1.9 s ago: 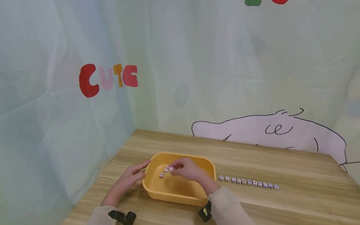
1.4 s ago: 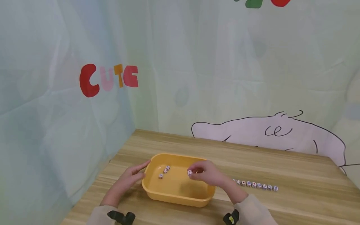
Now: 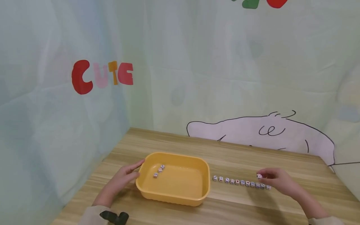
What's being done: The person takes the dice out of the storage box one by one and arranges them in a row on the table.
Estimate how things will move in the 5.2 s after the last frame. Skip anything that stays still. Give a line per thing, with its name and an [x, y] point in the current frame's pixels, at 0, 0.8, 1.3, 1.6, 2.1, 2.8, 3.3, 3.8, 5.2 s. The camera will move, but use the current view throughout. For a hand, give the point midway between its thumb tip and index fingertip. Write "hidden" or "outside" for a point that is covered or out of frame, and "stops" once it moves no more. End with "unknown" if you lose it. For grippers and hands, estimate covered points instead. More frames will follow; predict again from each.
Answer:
small white die: [259, 176] [275, 184] [274, 187] stops
right hand: [249, 176] [265, 182] [264, 186] [263, 186] [261, 177] [220, 165] [188, 167] [164, 170] [147, 169]

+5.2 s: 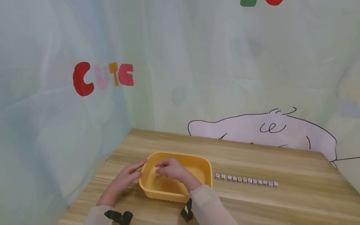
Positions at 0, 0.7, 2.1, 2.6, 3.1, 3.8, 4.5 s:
small white die: [158, 175] [158, 175] [159, 169] [160, 165] [183, 162] [229, 166] [267, 170]
right hand: [149, 169] [152, 173] [152, 171] [153, 166] [175, 162] [220, 166] [258, 170]

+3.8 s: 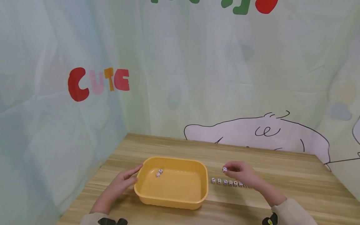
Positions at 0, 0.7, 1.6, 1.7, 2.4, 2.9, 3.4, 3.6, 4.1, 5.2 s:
small white die: [224, 169] [263, 173] [278, 185] [278, 186] stops
right hand: [216, 169] [254, 173] [269, 185] [269, 186] [268, 188] [266, 178] [242, 168] [231, 165] [203, 165] [151, 169]

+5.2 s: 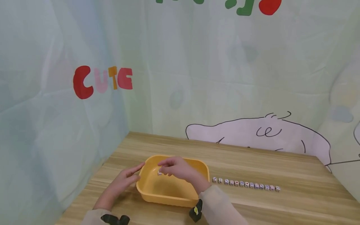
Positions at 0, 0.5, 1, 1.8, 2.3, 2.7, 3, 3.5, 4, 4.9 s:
small white die: [160, 173] [160, 173] [160, 173] [160, 173] [161, 173] [161, 174] [161, 174] [160, 168] [164, 168] [204, 164]
right hand: [153, 167] [146, 169] [154, 167] [154, 173] [155, 174] [156, 174] [156, 174] [154, 170] [157, 169] [197, 164]

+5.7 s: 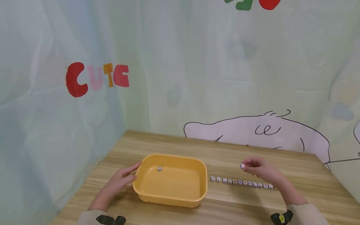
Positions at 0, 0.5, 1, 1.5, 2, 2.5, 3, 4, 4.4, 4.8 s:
small white die: [242, 166] [264, 171] [279, 178] [284, 185] [282, 187] stops
right hand: [234, 166] [255, 172] [270, 178] [276, 184] [274, 186] [273, 187] [272, 179] [213, 167] [191, 164] [171, 165]

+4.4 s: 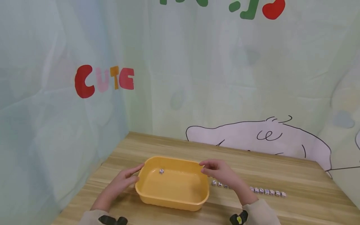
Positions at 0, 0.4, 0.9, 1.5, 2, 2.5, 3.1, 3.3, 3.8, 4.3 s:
right hand: [193, 167] [174, 167] [157, 167] [151, 164] [153, 167] [154, 169] [156, 173] [157, 174] [155, 171] [154, 169]

